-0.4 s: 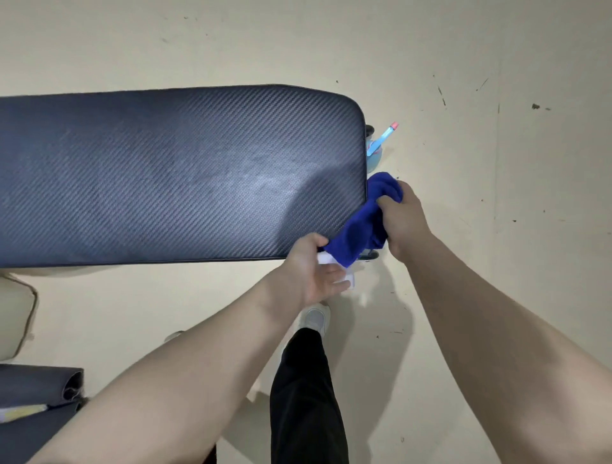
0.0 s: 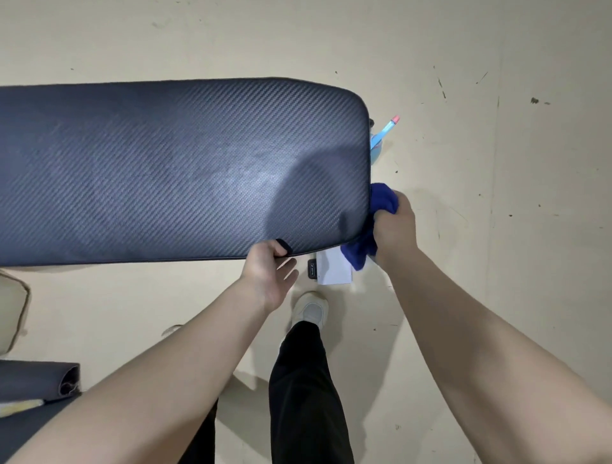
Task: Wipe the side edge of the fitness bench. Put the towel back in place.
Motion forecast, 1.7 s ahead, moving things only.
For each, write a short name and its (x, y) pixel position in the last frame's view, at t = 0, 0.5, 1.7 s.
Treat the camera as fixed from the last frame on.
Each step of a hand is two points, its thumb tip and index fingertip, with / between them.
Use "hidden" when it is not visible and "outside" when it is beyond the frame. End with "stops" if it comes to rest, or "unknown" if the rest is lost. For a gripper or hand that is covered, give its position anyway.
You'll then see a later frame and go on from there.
blue towel: (371, 224) (245, 225) outside
left hand: (285, 256)/(288, 250) (196, 232)/(238, 236) outside
right hand: (384, 225)/(371, 210) (269, 200)/(236, 200) outside

